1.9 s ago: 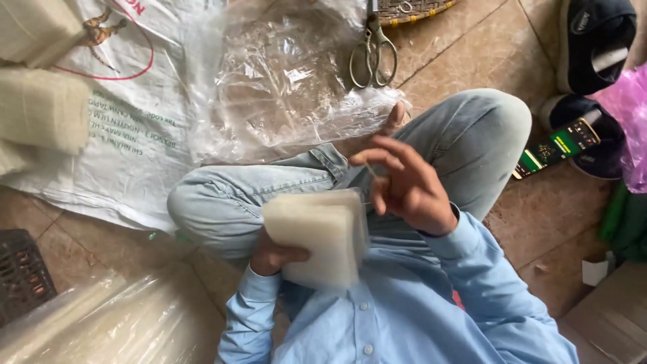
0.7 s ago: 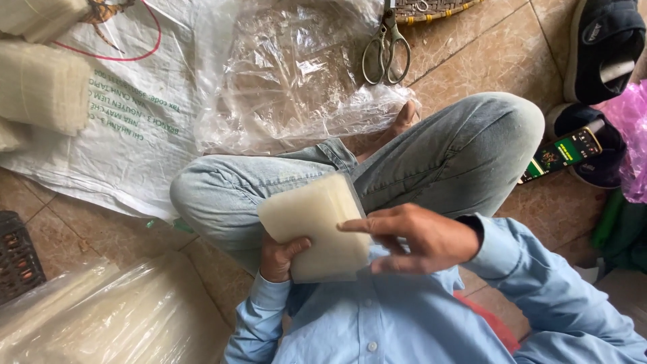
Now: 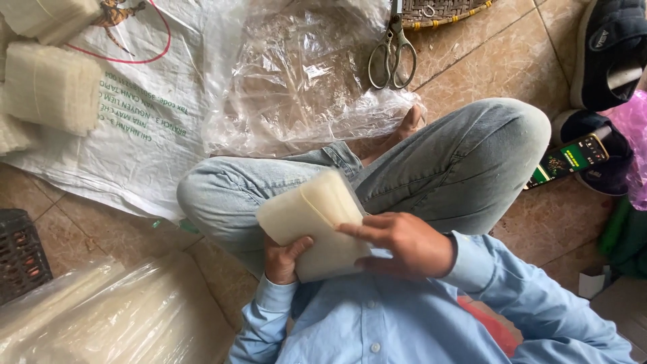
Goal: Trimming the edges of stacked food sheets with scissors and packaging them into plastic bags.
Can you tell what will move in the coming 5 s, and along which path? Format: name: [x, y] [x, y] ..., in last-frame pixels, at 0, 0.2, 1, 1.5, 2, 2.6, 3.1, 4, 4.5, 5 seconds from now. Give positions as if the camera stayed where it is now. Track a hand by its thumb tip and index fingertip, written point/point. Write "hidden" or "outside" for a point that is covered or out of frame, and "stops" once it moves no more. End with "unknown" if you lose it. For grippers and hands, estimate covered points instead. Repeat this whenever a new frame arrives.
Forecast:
banded stack of rice paper sheets: [313, 224] [307, 217] [284, 219] [267, 231] [154, 206] outside outside outside stops
thin yellow rubber band: [317, 208] [315, 204] [295, 205] [283, 205] hidden hidden hidden hidden hidden hidden
metal scissors: [393, 42] [393, 42] [393, 42] [393, 42] [393, 42] [393, 42] [393, 42] [414, 25] [509, 41] [504, 61]
crumpled clear plastic bag: [303, 79] [303, 79] [303, 79] [303, 79] [303, 79] [303, 79] [303, 79] [308, 80] [335, 87] [345, 79]
left hand: [324, 246]/[304, 220] [303, 229]/[288, 211] [326, 237]/[299, 214] [295, 236]/[265, 207] [192, 210]/[185, 188] outside outside [263, 118]/[233, 86] [311, 147]/[277, 89] [336, 158]/[351, 117]
right hand: [358, 268]/[335, 231] [365, 248]/[357, 218] [322, 262]/[311, 219] [322, 229]/[312, 169] [285, 186]/[277, 129] [288, 175]/[292, 147] [337, 97]/[340, 65] [406, 51]/[428, 19] [487, 74]/[497, 54] [488, 100]/[507, 77]

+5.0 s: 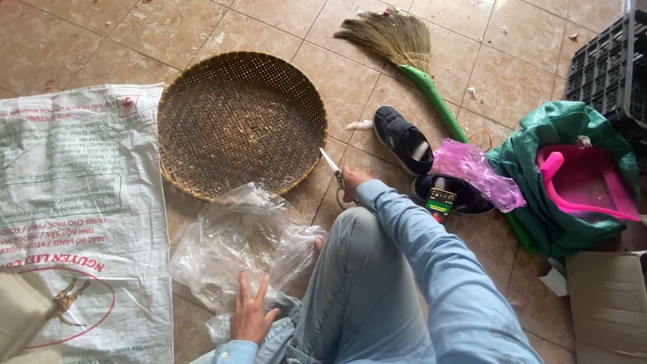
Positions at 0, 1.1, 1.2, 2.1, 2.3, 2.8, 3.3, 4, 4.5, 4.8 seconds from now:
metal scissors: [338, 176] [339, 190] stops
crumpled clear plastic bag: [243, 253] [249, 251] [249, 251] [232, 246] [225, 241] [214, 211] [207, 202] [215, 167] [214, 128] [224, 131]
left hand: [275, 312]/[265, 274] [257, 298]/[252, 296] [255, 297]/[251, 297] [225, 286]/[218, 284] [219, 281]/[210, 279] [214, 264]/[209, 262] [213, 247]/[209, 246] [214, 199]/[210, 200] [243, 202]/[240, 189] [244, 206]/[235, 193]
right hand: [349, 200]/[348, 181] [298, 219]/[290, 201] [286, 234]/[282, 214] [249, 219]/[247, 216] [243, 212]/[242, 209] [246, 193]/[239, 187] [242, 178]/[239, 173] [241, 146]/[239, 142] [268, 127]/[266, 125] [267, 136]/[275, 122]

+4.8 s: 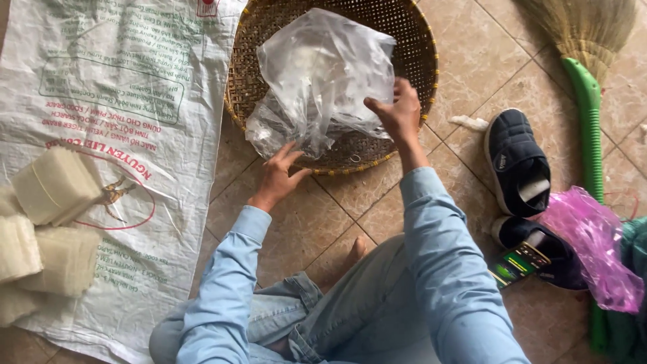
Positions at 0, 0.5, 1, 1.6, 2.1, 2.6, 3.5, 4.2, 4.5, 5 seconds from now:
crumpled clear plastic bag: [321, 83] [310, 80] [329, 62] [316, 60] [319, 34] [317, 43] [289, 96] [81, 183] [3, 213] [134, 96]
left hand: [309, 172]/[304, 154] [261, 99]/[254, 99] [242, 33]/[235, 25] [279, 97]/[237, 71] [240, 54]/[238, 49] [208, 78]/[212, 51] [262, 132]/[256, 99] [33, 170]/outside [72, 214]/outside outside
right hand: [368, 103]/[386, 86] [352, 66]/[355, 53] [406, 51]/[416, 45] [361, 92]/[386, 57] [408, 44]/[419, 42] [422, 63]/[439, 76] [310, 103]/[317, 112] [256, 204]/[248, 181] [266, 204]/[257, 184] [305, 173]/[302, 174]

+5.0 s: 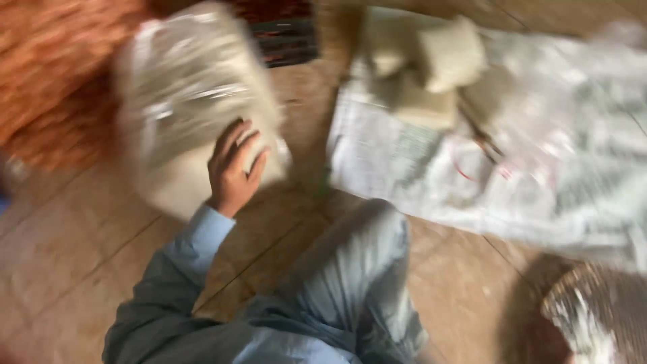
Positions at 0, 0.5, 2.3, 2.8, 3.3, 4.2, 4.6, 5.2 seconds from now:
clear bag full of rice paper sheets: [207, 147] [230, 156] hidden hidden [507, 270] [523, 322] [520, 319] [530, 324]
left hand: [268, 150]/[259, 133] [188, 136]/[175, 111] unknown
right hand: [515, 312]/[508, 304] [511, 312]/[499, 308] [545, 333]/[528, 319] outside outside outside outside outside

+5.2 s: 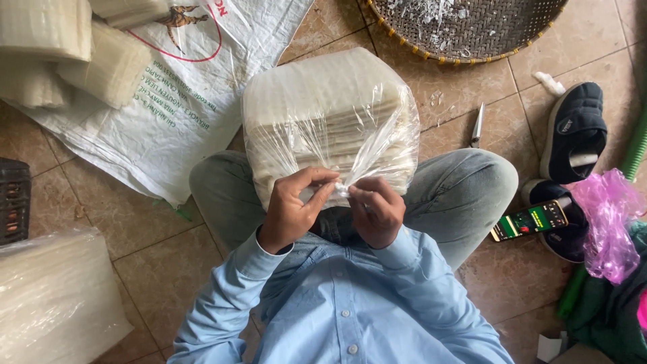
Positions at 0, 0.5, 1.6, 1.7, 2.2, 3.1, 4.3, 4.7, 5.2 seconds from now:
clear bag full of rice paper sheets: [331, 127] [336, 125] [334, 120] [337, 120] [341, 117] [339, 128] [336, 128] [335, 128] [330, 131]
left hand: [333, 183]/[340, 174] [341, 186]/[346, 185] [330, 214]/[320, 212] [329, 217]/[319, 217] [329, 210]/[324, 228] [342, 211]/[342, 235] [347, 234]/[335, 233] [292, 216]/[298, 205] [305, 206]/[311, 195]
right hand: [345, 190]/[345, 189] [352, 200]/[352, 205] [342, 206]/[340, 211] [345, 207]/[343, 210] [360, 206]/[350, 206] [348, 220]/[348, 225] [350, 219]/[360, 210] [446, 210]/[453, 213] [413, 241]/[416, 229]

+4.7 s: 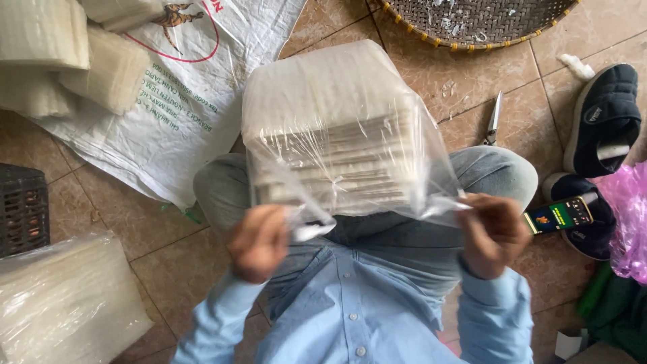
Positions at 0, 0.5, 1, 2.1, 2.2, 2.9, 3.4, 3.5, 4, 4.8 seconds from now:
clear bag full of rice paper sheets: [334, 129] [326, 136] [327, 135] [328, 133] [326, 132] [342, 126] [352, 128] [360, 129] [379, 134] [377, 133]
left hand: [292, 222]/[297, 211] [303, 214]/[308, 204] [307, 186]/[305, 182] [331, 236]/[336, 235] [331, 238]/[336, 236] [259, 195]/[233, 159] [177, 194]/[180, 186] [198, 201]/[204, 190] [293, 203]/[264, 172] [308, 211]/[289, 184]
right hand: [453, 212]/[460, 216] [415, 251]/[418, 238] [336, 199]/[328, 195] [340, 232]/[349, 189] [335, 233]/[346, 189] [398, 187]/[406, 162] [394, 221]/[405, 226] [394, 233]/[406, 238] [397, 239]/[410, 222] [391, 241]/[398, 227]

